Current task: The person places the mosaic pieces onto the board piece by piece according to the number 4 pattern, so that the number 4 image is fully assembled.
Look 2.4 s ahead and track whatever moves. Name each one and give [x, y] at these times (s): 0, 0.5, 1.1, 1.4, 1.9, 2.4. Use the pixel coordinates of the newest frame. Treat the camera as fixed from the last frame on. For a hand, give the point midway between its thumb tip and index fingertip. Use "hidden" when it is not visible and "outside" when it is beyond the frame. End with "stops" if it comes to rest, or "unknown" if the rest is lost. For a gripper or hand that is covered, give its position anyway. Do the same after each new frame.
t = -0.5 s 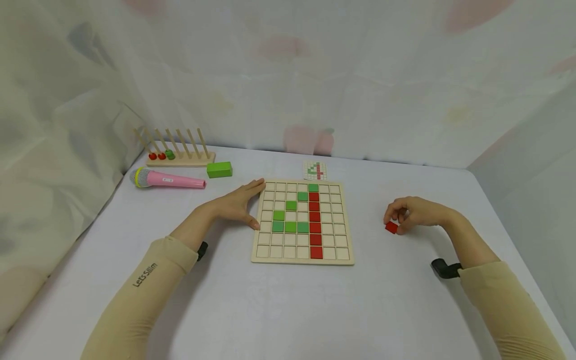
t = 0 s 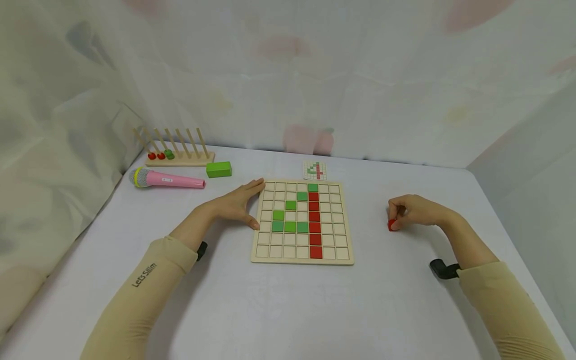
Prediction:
red square mosaic tile: [392, 225] [378, 220] [350, 215] [337, 219] [327, 225] hidden
right hand: [388, 226] [370, 218] [342, 214] [329, 216] [320, 222] unknown

